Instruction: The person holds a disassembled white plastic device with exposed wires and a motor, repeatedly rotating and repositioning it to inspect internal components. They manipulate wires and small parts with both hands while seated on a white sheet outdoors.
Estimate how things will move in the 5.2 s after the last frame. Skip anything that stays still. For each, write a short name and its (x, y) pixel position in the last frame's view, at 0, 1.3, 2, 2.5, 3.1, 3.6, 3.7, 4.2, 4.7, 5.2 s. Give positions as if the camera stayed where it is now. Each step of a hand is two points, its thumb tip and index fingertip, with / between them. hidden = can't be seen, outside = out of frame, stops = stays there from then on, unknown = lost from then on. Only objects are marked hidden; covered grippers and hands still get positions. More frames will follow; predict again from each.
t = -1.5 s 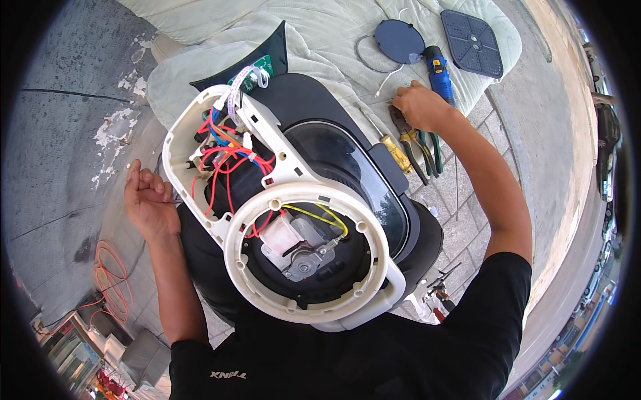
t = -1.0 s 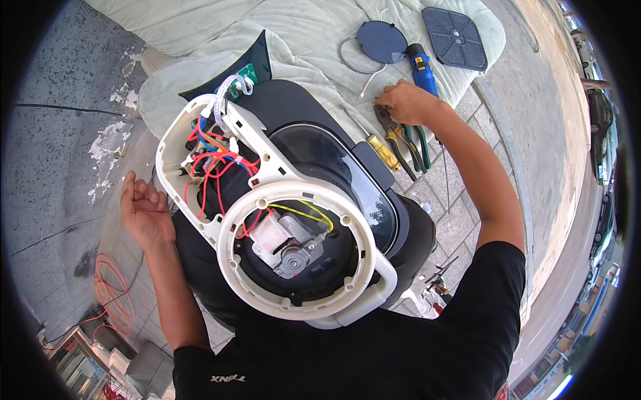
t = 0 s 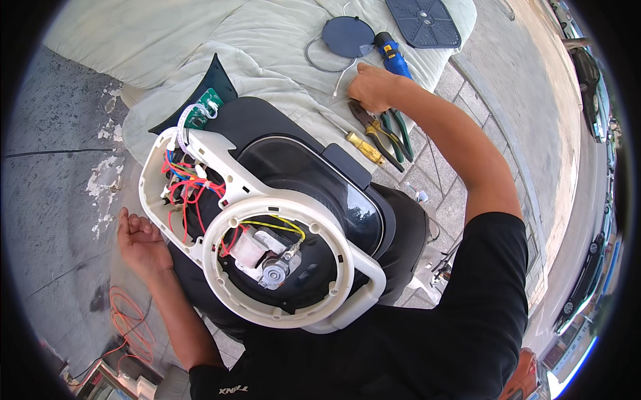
bunch of small screws: hidden (74, 224) (128, 180) (149, 170) (150, 174) stops
single small screw: hidden (35, 210) (146, 184) (158, 158) (152, 167) (139, 187) (137, 185) (140, 161) (137, 158) (143, 158)
left hand: (121, 219)/(126, 206) (40, 199)/(47, 175) (105, 162)/(120, 148) (129, 152)/(144, 138) (130, 157)/(142, 147) (132, 158)/(143, 151) (131, 158)/(142, 151) (130, 160)/(140, 155) (130, 160)/(138, 155) (130, 160)/(137, 161)
right hand: (367, 101)/(365, 98) (40, 211)/(33, 200) (155, 186)/(143, 178) (163, 159)/(154, 152) (168, 163)/(156, 164) (157, 178)/(143, 176) (155, 178)/(140, 175) (161, 163)/(155, 154) (160, 162)/(154, 154) (162, 156)/(157, 148)

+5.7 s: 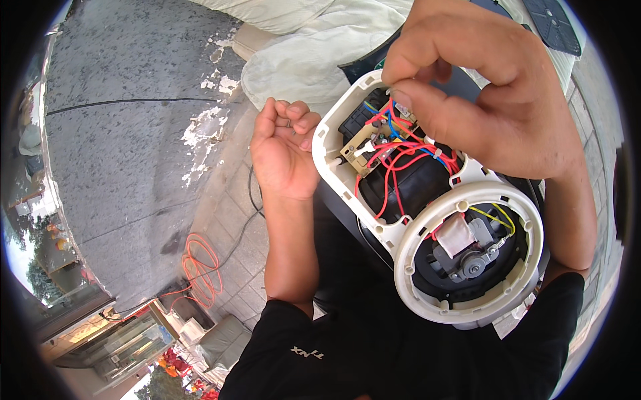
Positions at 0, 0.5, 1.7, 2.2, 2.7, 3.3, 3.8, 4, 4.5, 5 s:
disassembled air fryer with white frame: (426, 195) (426, 195) (426, 195) (431, 188) (433, 187) (429, 180) (429, 180) (429, 180) (429, 180) (420, 192)
single small screw: (389, 90) (407, 71) (452, 66) (461, 70) (467, 64) (542, 80) (532, 80) (527, 80) (515, 81) (417, 48)
left hand: (266, 104)/(279, 111) (266, 104)/(278, 110) (269, 102)/(283, 111) (269, 102)/(284, 109) (269, 100)/(284, 107) (270, 103)/(282, 109) (266, 103)/(280, 111) (268, 101)/(282, 108) (270, 101)/(285, 108) (278, 95)/(291, 103)
right hand: (424, 106)/(415, 88) (447, 81)/(440, 76) (464, 69)/(461, 61) (470, 70)/(464, 66) (473, 61)/(468, 61) (549, 81)/(537, 80) (526, 99)/(522, 102) (521, 102)/(518, 108) (521, 84)/(513, 85) (424, 47)/(418, 48)

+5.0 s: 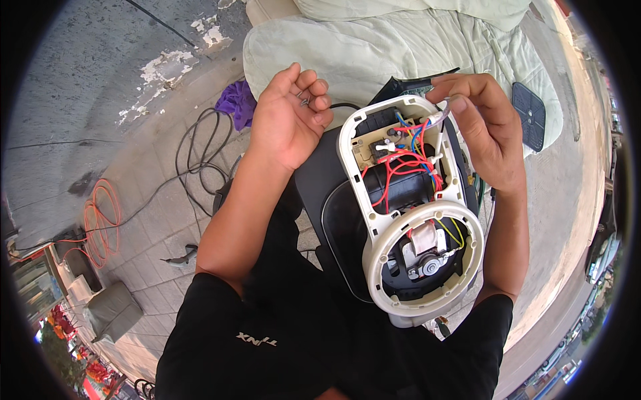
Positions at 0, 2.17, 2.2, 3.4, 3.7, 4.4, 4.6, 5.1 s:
disassembled air fryer with white frame: (393, 200) (389, 195) (389, 195) (387, 192) (384, 193) (384, 196) (385, 198) (409, 204)
single small screw: (450, 98) (481, 158) (481, 158) (477, 156) (477, 159) (475, 162) (477, 162) hidden
left hand: (296, 65)/(308, 78) (286, 65)/(298, 78) (286, 65)/(297, 79) (284, 63)/(296, 74) (285, 63)/(297, 75) (285, 62)/(298, 75) (283, 61)/(295, 73) (299, 61)/(316, 70)
right hand: (457, 101)/(449, 98) (488, 160)/(480, 160) (486, 160)/(478, 160) (482, 158)/(473, 158) (483, 160)/(472, 160) (480, 163)/(472, 163) (484, 162)/(474, 164) (497, 161)/(490, 160)

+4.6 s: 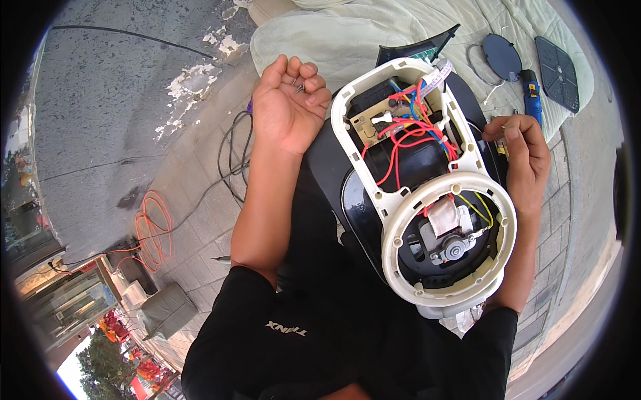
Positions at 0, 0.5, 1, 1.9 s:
disassembled air fryer with white frame: (413, 178) (444, 182) (431, 177) (415, 180)
single small screw: (505, 127) hidden hidden (485, 112)
left hand: (281, 58)/(293, 67) (296, 54)/(314, 59) (287, 62)/(303, 68) (291, 60)/(307, 69)
right hand: (512, 126)/(502, 130) (528, 124)/(520, 123) (525, 123)/(515, 126) (496, 108)/(484, 114)

